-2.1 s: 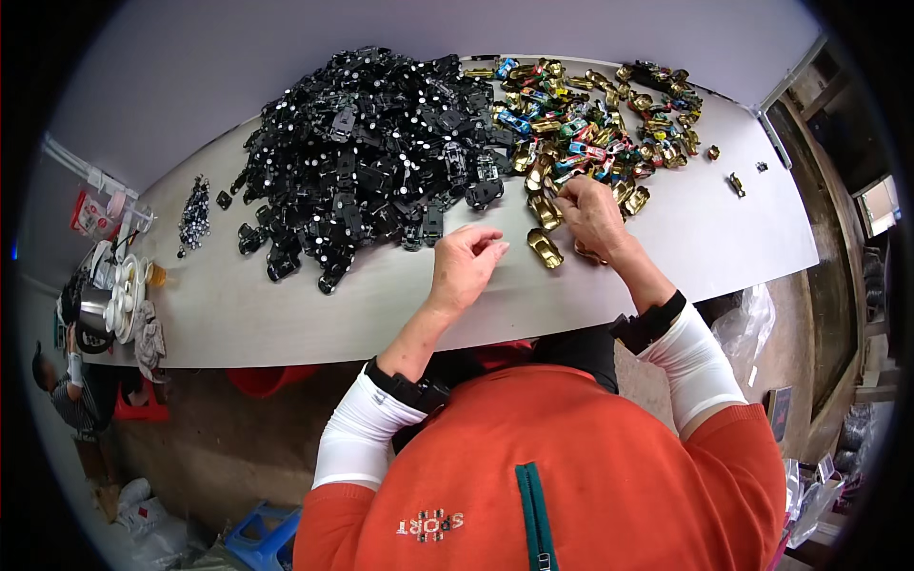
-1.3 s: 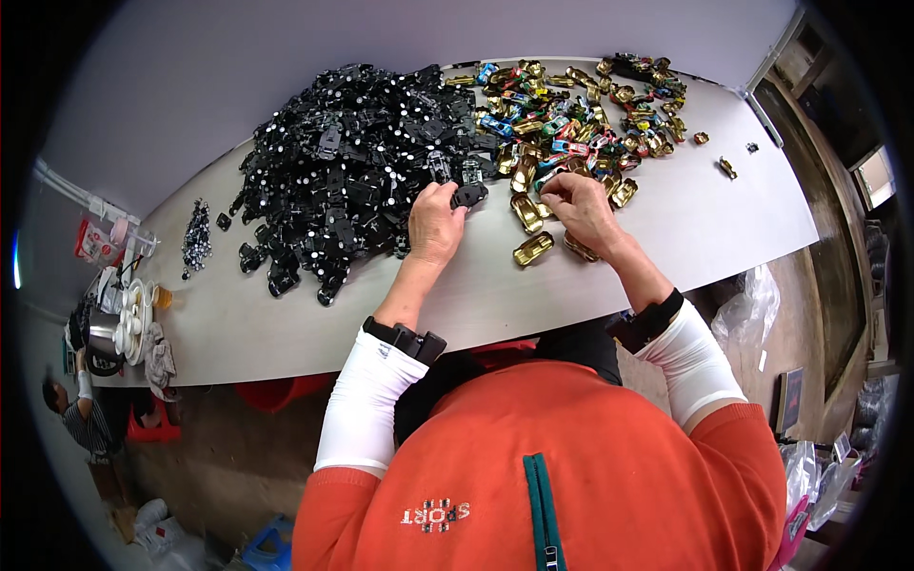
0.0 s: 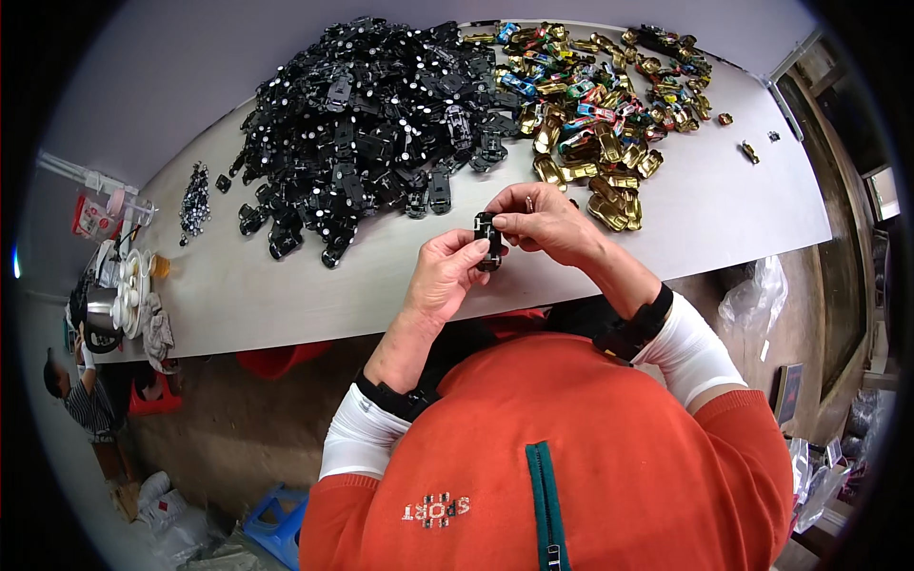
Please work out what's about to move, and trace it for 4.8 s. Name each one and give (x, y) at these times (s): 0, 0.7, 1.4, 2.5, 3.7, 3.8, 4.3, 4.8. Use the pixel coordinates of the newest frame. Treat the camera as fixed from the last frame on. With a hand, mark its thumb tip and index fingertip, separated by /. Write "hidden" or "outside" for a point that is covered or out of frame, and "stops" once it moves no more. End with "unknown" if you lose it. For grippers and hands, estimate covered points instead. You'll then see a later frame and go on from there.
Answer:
black toy car chassis: (487, 241) (470, 260) (473, 267) (451, 249) (461, 249) (460, 246) (456, 249) (465, 254)
green and red toy car shell: hidden (549, 207) (524, 222) (482, 241) (468, 247) (469, 244) (470, 249) (473, 253)
left hand: (483, 242)/(488, 239) (457, 263)/(478, 242) (459, 267)/(485, 252) (450, 257)/(447, 229) (473, 266)/(467, 235) (472, 263)/(466, 231) (465, 263)/(460, 227) (471, 262)/(469, 229)
right hand: (496, 221)/(490, 218) (566, 214)/(565, 210) (548, 210)/(530, 202) (486, 258)/(489, 242) (484, 269)/(473, 233) (483, 268)/(475, 233) (481, 265)/(464, 228) (484, 268)/(464, 236)

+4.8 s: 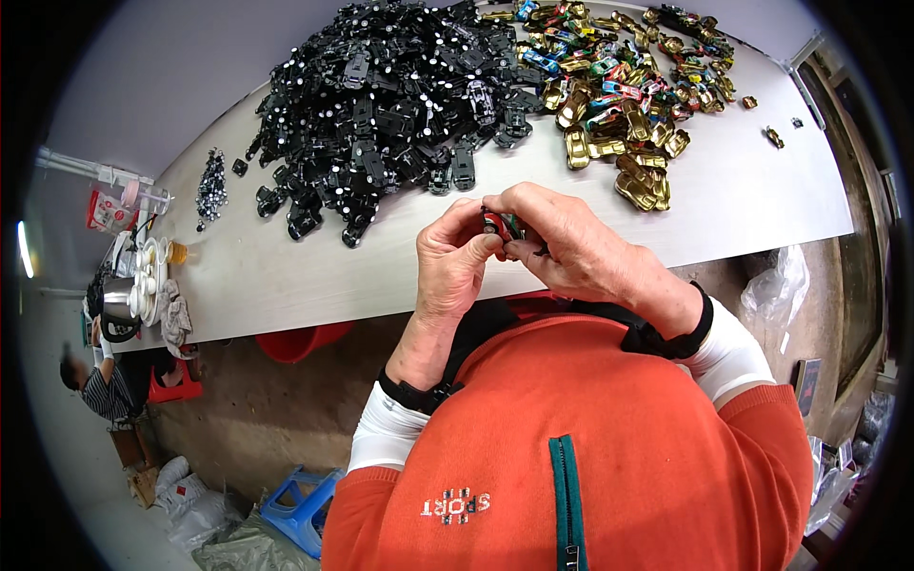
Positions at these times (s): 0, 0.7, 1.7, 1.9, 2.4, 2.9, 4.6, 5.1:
black toy car chassis: (493, 228) (484, 215) (503, 237) (501, 231) (500, 227) (500, 216) (509, 246) (506, 247)
green and red toy car shell: (501, 227) (501, 208) (516, 231) (514, 222) (510, 220) (513, 209) hidden hidden
left hand: (499, 238)/(497, 204) (485, 210)/(479, 204) (512, 241)/(506, 232) (517, 235)/(507, 226) (512, 229)/(502, 223) (510, 220)/(503, 209) (513, 243)/(522, 243) (510, 244)/(521, 243)
right hand: (512, 244)/(492, 210) (511, 234)/(506, 208) (538, 240)/(534, 242) (535, 226)/(533, 227) (532, 224)/(529, 231) (525, 227)/(523, 222) (538, 239)/(534, 240) (538, 245)/(533, 247)

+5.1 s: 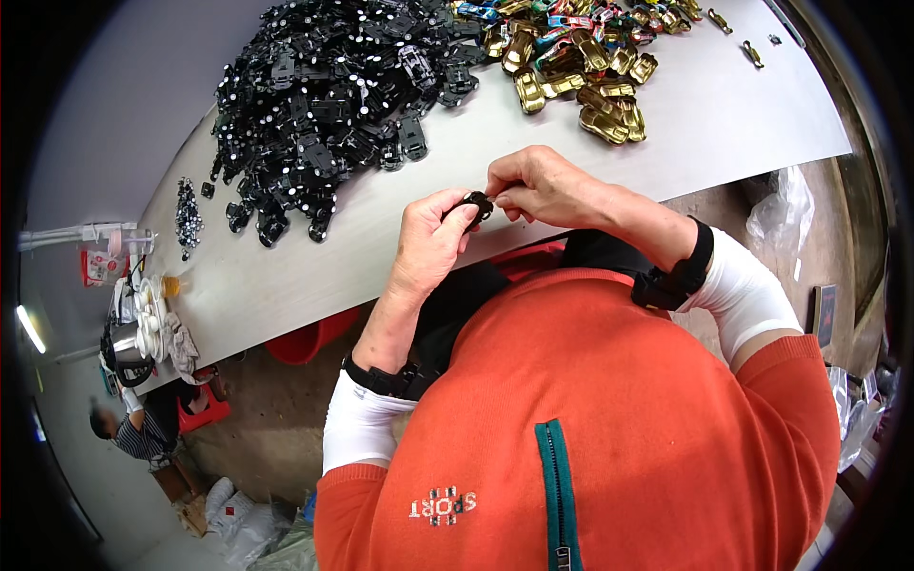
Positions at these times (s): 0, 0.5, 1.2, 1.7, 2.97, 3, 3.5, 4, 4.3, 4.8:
black toy car chassis: (470, 210) (468, 206) (457, 197) (481, 223) hidden hidden hidden hidden hidden hidden
white and green toy car shell: (530, 91) (530, 91) (530, 91) (530, 91) (527, 92) (531, 93) (474, 124) (451, 157) (442, 171) (458, 168)
blue and yellow toy car shell with gold inside: hidden hidden hidden hidden hidden hidden hidden (478, 122) (524, 86) (522, 87)
left hand: (473, 206)/(485, 203) (470, 200)/(482, 200) (457, 200)/(464, 179) (491, 227)/(488, 197) (506, 301)/(510, 279) (507, 298)/(512, 277) (461, 155)/(467, 138) (448, 156)/(448, 139) (455, 170)/(443, 155) (455, 172)/(462, 171)
right hand: (502, 201)/(499, 205) (499, 198)/(492, 203) (497, 169)/(491, 181) (510, 209)/(502, 198) (545, 131)/(544, 113) (545, 123)/(541, 107) (511, 126)/(511, 127) (516, 132)/(517, 130) (521, 115)/(510, 86) (471, 184)/(468, 157)

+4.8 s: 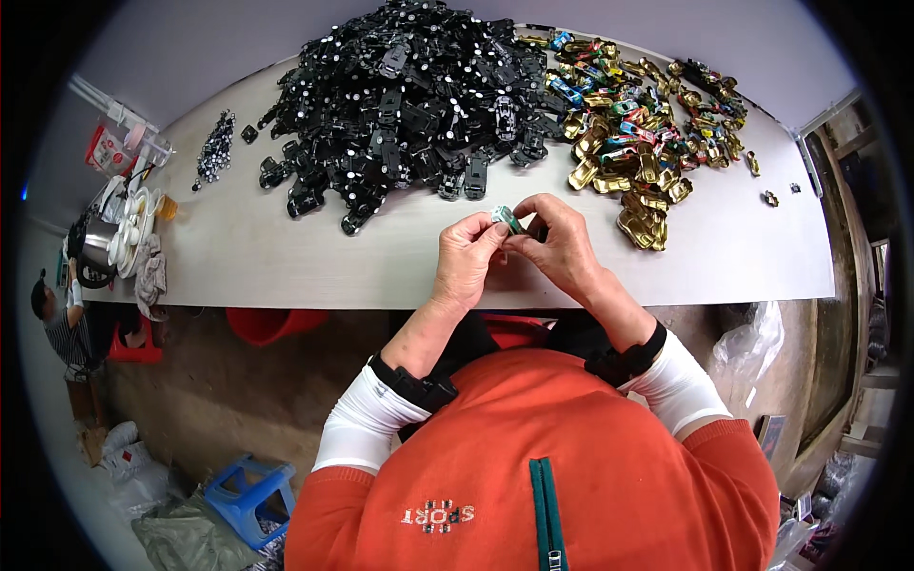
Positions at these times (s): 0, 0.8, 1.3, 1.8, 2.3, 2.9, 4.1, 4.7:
white and green toy car shell: (508, 221) (553, 232) (542, 243) (541, 230) (547, 219) (543, 217) (535, 234) hidden
black toy car chassis: (476, 177) (474, 167) (511, 213) (488, 211) (512, 216) (536, 220) (524, 235) (519, 225)
left hand: (505, 224)/(511, 225) (470, 174)/(466, 172) (498, 213)/(499, 207) (481, 215)/(487, 178) (507, 226)/(506, 186) (529, 238)/(527, 196) (545, 256)/(543, 218) (510, 208)/(499, 214)
right hand: (513, 239)/(521, 215) (548, 247)/(550, 221) (546, 247)/(528, 229) (545, 239)/(537, 217) (541, 232)/(549, 207) (541, 247)/(550, 201) (547, 237)/(551, 198) (554, 245)/(533, 239)

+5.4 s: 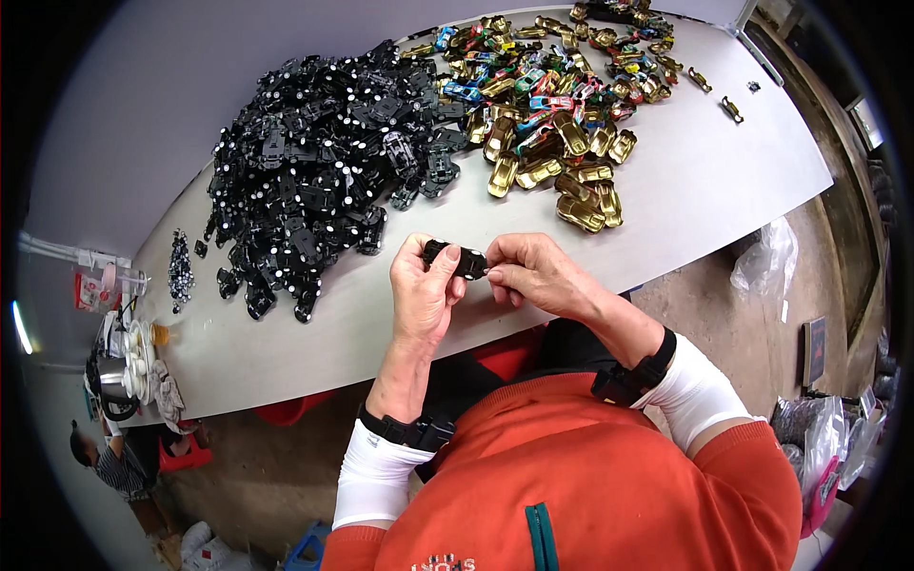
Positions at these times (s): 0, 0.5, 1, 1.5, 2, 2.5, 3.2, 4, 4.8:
black toy car chassis: (456, 260) (466, 261) (465, 256) (464, 258) (463, 275) (475, 289) (474, 285) hidden hidden
left hand: (453, 243)/(441, 251) (464, 244)/(451, 253) (468, 240)/(453, 252) (471, 245)/(453, 255) (473, 279)/(477, 262) (489, 293)/(493, 278) (486, 289)/(490, 278) (491, 324)/(491, 327) (501, 362)/(508, 343)
right hand: (491, 272)/(490, 279) (495, 274)/(495, 280) (500, 271)/(492, 275) (492, 270)/(489, 279) (512, 271)/(499, 272) (505, 285)/(506, 290) (504, 280)/(503, 287) (579, 224)/(569, 229) (516, 184)/(509, 183)

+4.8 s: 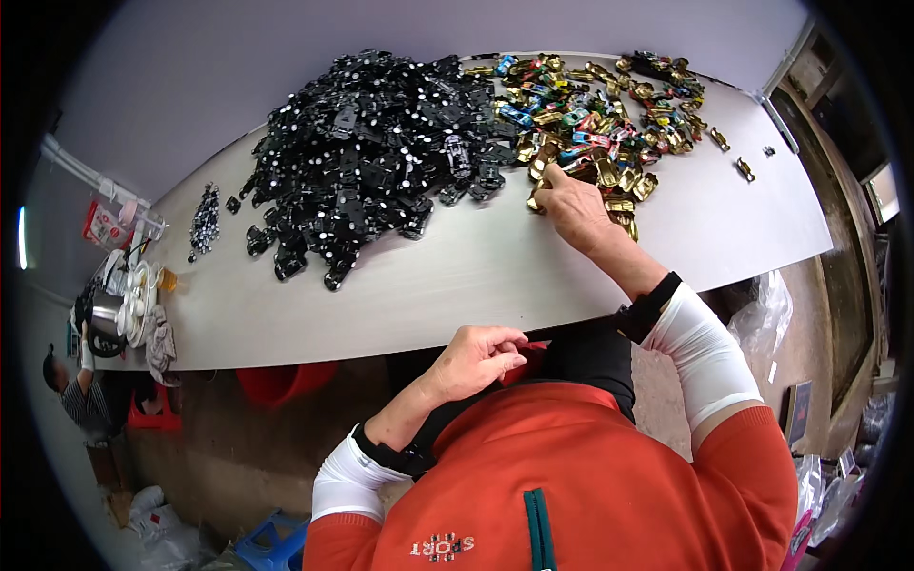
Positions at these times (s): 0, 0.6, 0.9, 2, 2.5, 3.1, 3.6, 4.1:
blue and yellow toy car shell with gold inside: (541, 197) (539, 253) (539, 251) (537, 243) (525, 252) (521, 244) (531, 238) (533, 239)
black toy car chassis: (486, 186) (487, 180) (477, 213) (446, 270) (445, 277) stops
left hand: (518, 355)/(525, 340) (484, 197)/(477, 188) (462, 211)/(462, 214) (431, 275)/(441, 249) (428, 275)/(441, 253) (431, 281)/(439, 253) stops
right hand: (553, 203)/(547, 202) (532, 235)/(533, 227) (509, 215)/(507, 207) (534, 261)/(556, 242) (544, 243)/(523, 229) (530, 226)/(556, 224) (539, 254)/(548, 227) (537, 257)/(543, 227)

